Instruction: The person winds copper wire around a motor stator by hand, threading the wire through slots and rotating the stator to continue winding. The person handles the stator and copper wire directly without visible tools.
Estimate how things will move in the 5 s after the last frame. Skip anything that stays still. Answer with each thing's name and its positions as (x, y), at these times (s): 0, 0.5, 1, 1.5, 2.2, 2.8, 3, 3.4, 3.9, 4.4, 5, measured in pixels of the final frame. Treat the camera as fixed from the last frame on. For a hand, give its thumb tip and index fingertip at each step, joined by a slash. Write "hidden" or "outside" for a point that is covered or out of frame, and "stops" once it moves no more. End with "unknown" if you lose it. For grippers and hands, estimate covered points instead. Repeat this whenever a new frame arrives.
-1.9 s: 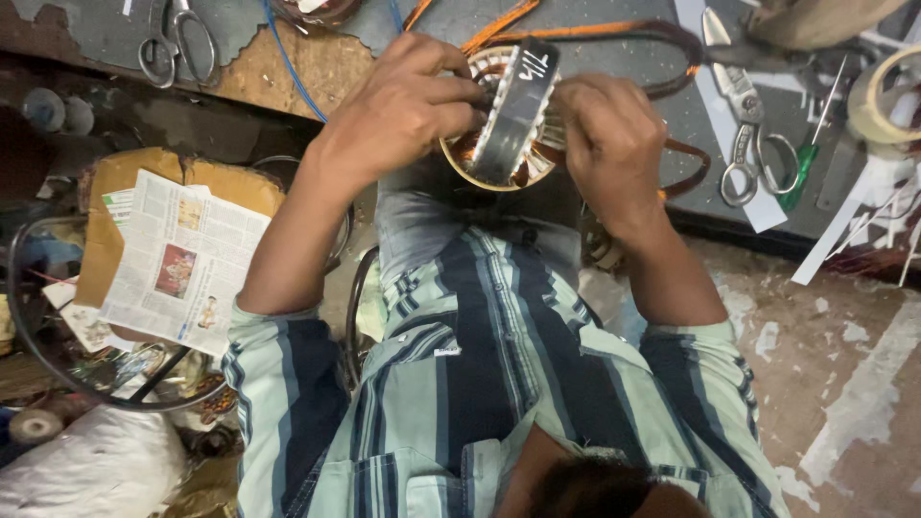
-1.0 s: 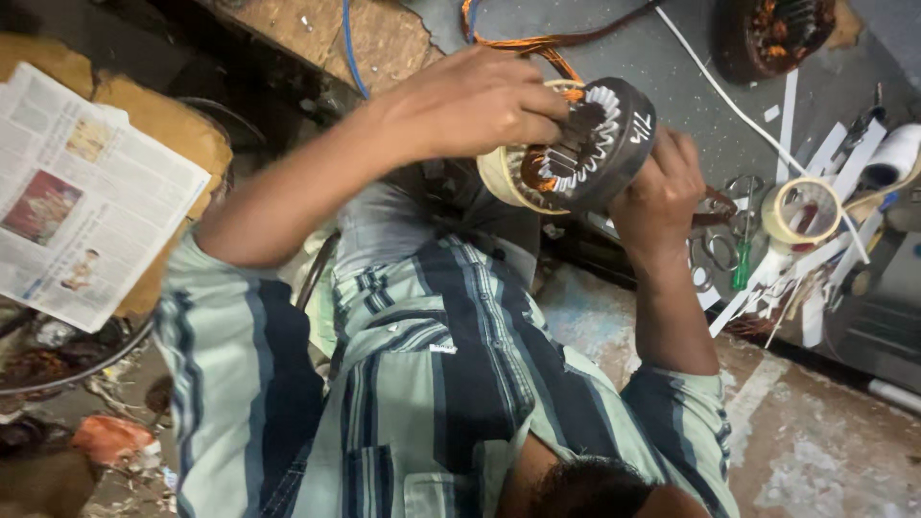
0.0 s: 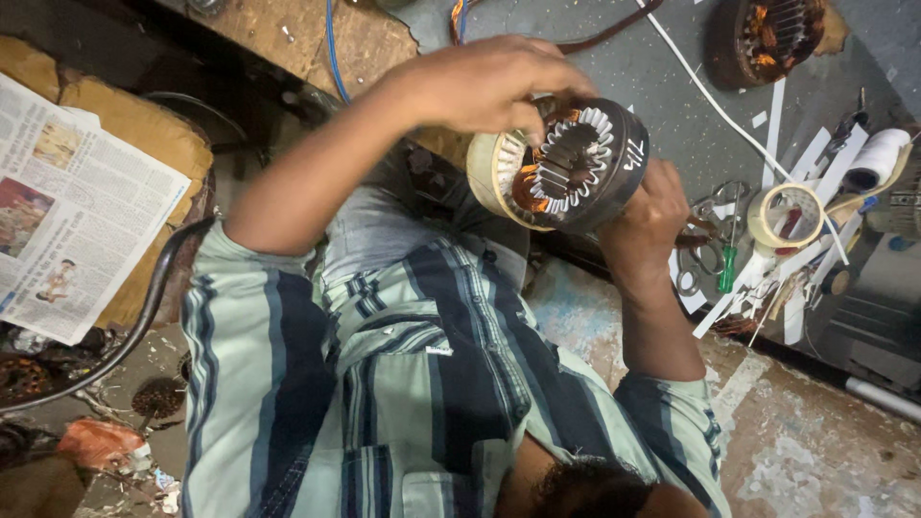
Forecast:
black motor stator marked 7/4: (587, 163) (542, 157) (518, 159) (529, 150) (515, 157) (515, 157) (515, 157) (536, 153) (590, 164) (603, 175) (603, 175)
copper wire coil: (691, 230) (597, 200) (597, 200) (597, 200) (597, 200) (597, 200) (597, 200) (566, 171) (557, 222) (560, 254) (559, 259)
long copper wire loop: (576, 40) (576, 40) (576, 40) (576, 40) (634, 160) (598, 159) (616, 153) (615, 171) stops
large silver scissors: (694, 259) (694, 259) (704, 205) (717, 187) (692, 190) (693, 204) (750, 254) stops
left hand: (537, 141)/(586, 93) (518, 226)/(530, 110) (523, 229)/(524, 111) (515, 208)/(532, 99) (579, 124)/(604, 101) (535, 109)/(546, 100) (577, 65)/(591, 50) (572, 239)/(555, 115) (614, 213)/(634, 122) (579, 222)/(596, 216) (535, 278)/(551, 274)
right hand: (593, 176)/(607, 174) (773, 193)/(788, 179) (675, 201)/(706, 186) (700, 202)/(712, 185) (659, 185)/(679, 168) (674, 190)/(682, 180) (706, 208)/(715, 182) (623, 185)/(636, 160) (625, 256)/(643, 234) (632, 304)/(616, 281) (629, 235)/(613, 218)

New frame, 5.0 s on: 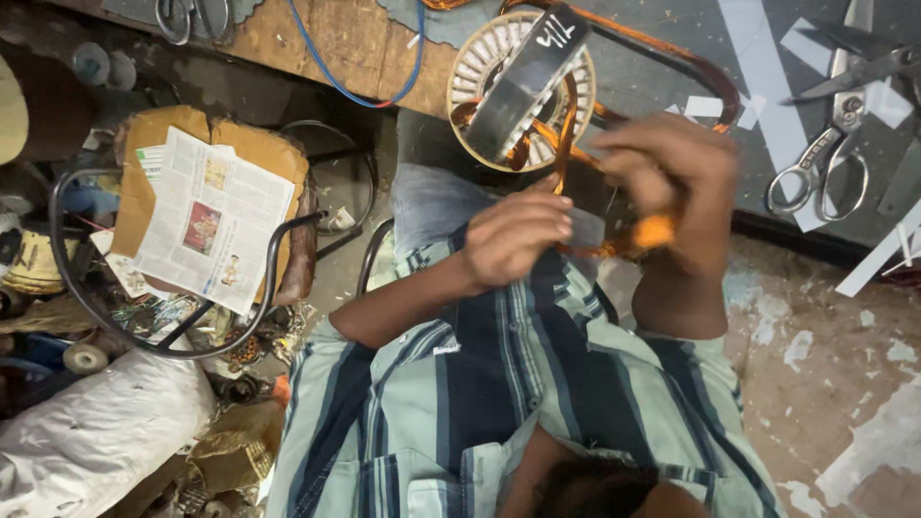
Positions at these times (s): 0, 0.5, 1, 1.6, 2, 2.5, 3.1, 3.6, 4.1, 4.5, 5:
black motor stator marked 7/4: (528, 83) (528, 83) (528, 83) (543, 99) (547, 96) (543, 98) (535, 102) (532, 96) (571, 87) stops
copper wire coil: (604, 201) (592, 200) (606, 157) (582, 146) (585, 138) (577, 141) (580, 144) (598, 148) (631, 135) stops
small white insulation paper piece: hidden hidden hidden hidden hidden hidden hidden hidden hidden (617, 233) (595, 205)
left hand: (552, 229)/(562, 223) (543, 222)/(554, 220) (501, 62)/(508, 37) (507, 101)/(505, 83) (507, 86)/(511, 66) (484, 96)/(501, 71) (480, 97)/(495, 76) (485, 101)/(488, 82) (512, 251)/(508, 242) (599, 248)/(616, 222) (580, 216)/(590, 187)
right hand: (627, 158)/(617, 141) (563, 185)/(572, 158) (587, 160)/(599, 147) (585, 147)/(597, 126) (582, 139)/(598, 120) (569, 146)/(582, 127) (567, 151)/(576, 124) (579, 177)/(595, 141) (636, 218)/(663, 188) (624, 238)/(633, 231) (592, 223)/(614, 195)

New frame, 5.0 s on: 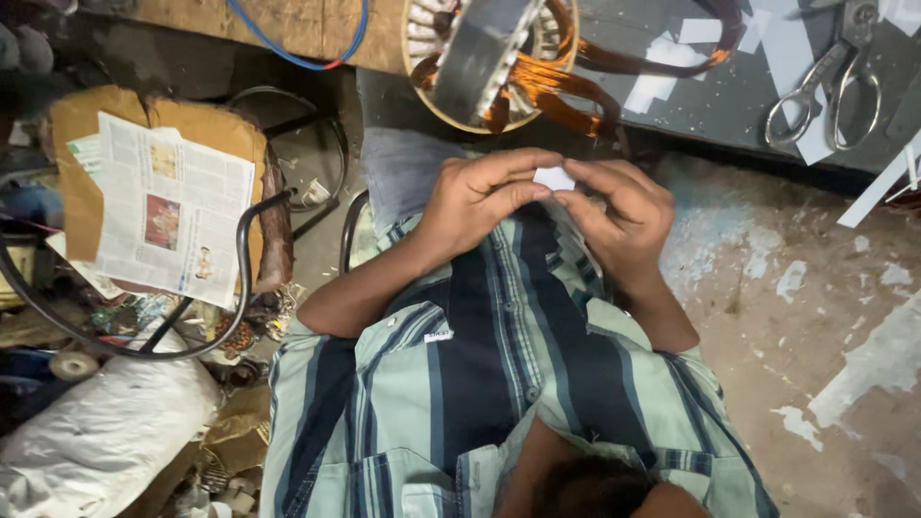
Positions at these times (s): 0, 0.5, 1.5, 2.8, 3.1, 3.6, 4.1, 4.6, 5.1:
black motor stator marked 7/4: (486, 55) (486, 55) (507, 54) (501, 58) (492, 65) (493, 77) (493, 73) (501, 64) (499, 61)
copper wire coil: (564, 94) (564, 94) (554, 96) (554, 107) (562, 121) (529, 128) (580, 124) (552, 101) (548, 108)
small white insulation paper piece: (554, 178) (576, 183) hidden hidden hidden hidden hidden hidden hidden
left hand: (538, 192)/(547, 159) (468, 182)/(479, 178) (428, 52)/(450, 13) (428, 54)/(481, 26) (442, 57)/(481, 24) (460, 72)/(467, 50) (465, 70)/(488, 39) (458, 50)/(464, 27) (456, 36)/(455, 4)
right hand: (553, 198)/(574, 166) (575, 194)/(593, 188) (564, 129)/(551, 121) (605, 66)/(567, 46) (615, 115)/(605, 75) (514, 99)/(537, 72) (609, 121)/(631, 97) (546, 73)/(553, 58) (550, 75)/(562, 61)

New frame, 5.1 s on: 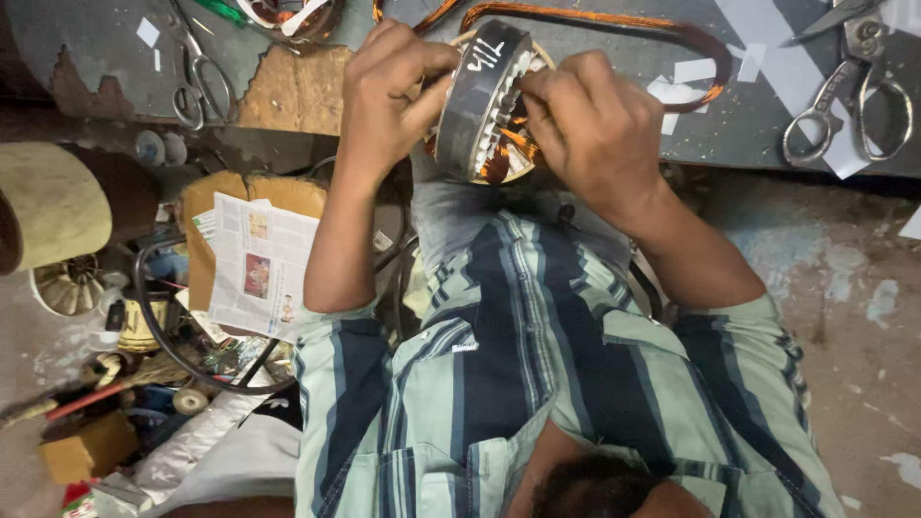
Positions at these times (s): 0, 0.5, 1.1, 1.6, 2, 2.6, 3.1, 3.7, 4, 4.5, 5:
black motor stator marked 7/4: (482, 99) (487, 102) (481, 104) (484, 113) (484, 113) (484, 113) (484, 112) (467, 100) (466, 101) (464, 98) (520, 128)
copper wire coil: (518, 132) (529, 132) (564, 139) (564, 139) (564, 139) (564, 139) (529, 137) (555, 136) (542, 170) (542, 170) (563, 179)
small white insulation paper piece: hidden hidden hidden (663, 175) (580, 213) (572, 110) hidden hidden hidden hidden hidden
left hand: (454, 84)/(448, 60) (455, 82)/(455, 60) (421, 94)/(414, 69) (544, 289)/(545, 274) (566, 222)/(577, 195) (419, 95)/(415, 91) (468, 89)/(465, 71) (540, 168)/(487, 117) (509, 145)/(429, 106) (513, 118)/(450, 120) (531, 226)/(521, 183)
right hand: (534, 105)/(542, 92) (534, 108)/(550, 99) (702, 88)/(707, 64) (662, 180)/(683, 170) (587, 229)/(596, 201) (598, 133)/(597, 123) (557, 112)/(552, 95) (592, 131)/(593, 97) (575, 168)/(557, 139) (592, 169)/(587, 157) (594, 219)/(609, 203)

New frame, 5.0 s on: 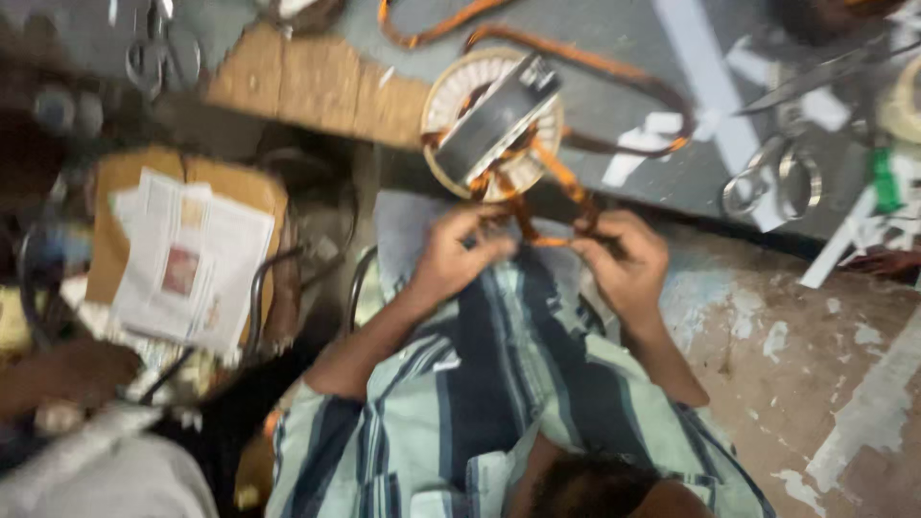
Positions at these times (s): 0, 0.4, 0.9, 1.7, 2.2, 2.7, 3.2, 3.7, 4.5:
copper wire coil: (550, 201) (566, 204) (561, 205) (572, 209) (572, 216) (579, 208) (585, 214) (585, 212) (549, 229)
left hand: (510, 245)/(505, 202) (536, 230)/(538, 221) (532, 228)/(529, 217) (558, 238)/(557, 229) (554, 233)/(556, 220) (563, 233)/(566, 221) (572, 241)/(576, 228) (574, 242)/(578, 228) (530, 278)/(526, 264)
right hand: (572, 244)/(587, 230) (581, 243)/(617, 220) (598, 232)/(612, 233) (619, 239)/(607, 231) (613, 238)/(616, 227) (614, 231)/(626, 235) (637, 234)/(637, 243) (638, 242)/(641, 231) (608, 258)/(588, 248)

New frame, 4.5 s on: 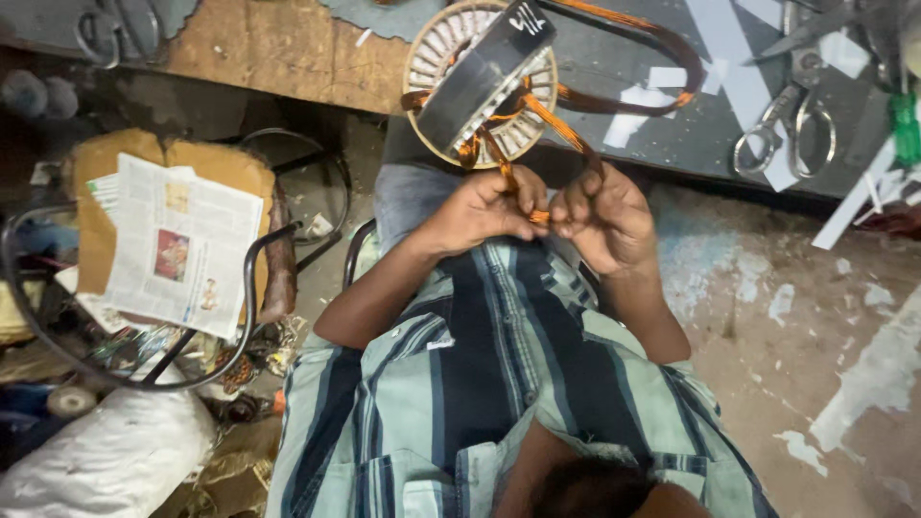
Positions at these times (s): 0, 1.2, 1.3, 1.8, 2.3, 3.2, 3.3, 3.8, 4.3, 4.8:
black motor stator marked 7/4: (484, 81) (484, 81) (484, 81) (494, 97) (491, 98) (492, 92) (491, 89) (485, 85) (489, 96) (481, 87)
copper wire coil: (544, 165) (534, 186) (556, 194) (543, 127) (540, 99) (527, 102) (527, 103) (521, 94) (534, 96) (523, 89)
left hand: (526, 222)/(521, 208) (521, 213)/(526, 200) (517, 236)/(521, 217) (470, 147)/outside (490, 108)/(490, 93) (455, 106)/(472, 75) (455, 101)/(470, 76) (427, 85)/(432, 61) (433, 98)/(415, 99) (426, 100)/(423, 99)
right hand: (608, 195)/(586, 186) (523, 181)/(532, 150) (511, 175)/(514, 141) (531, 147)/(534, 127) (526, 144)/(537, 129) (522, 117)/(525, 106) (521, 117)/(524, 105) (510, 133)/(526, 114) (517, 137)/(534, 124) (505, 135)/(516, 117)

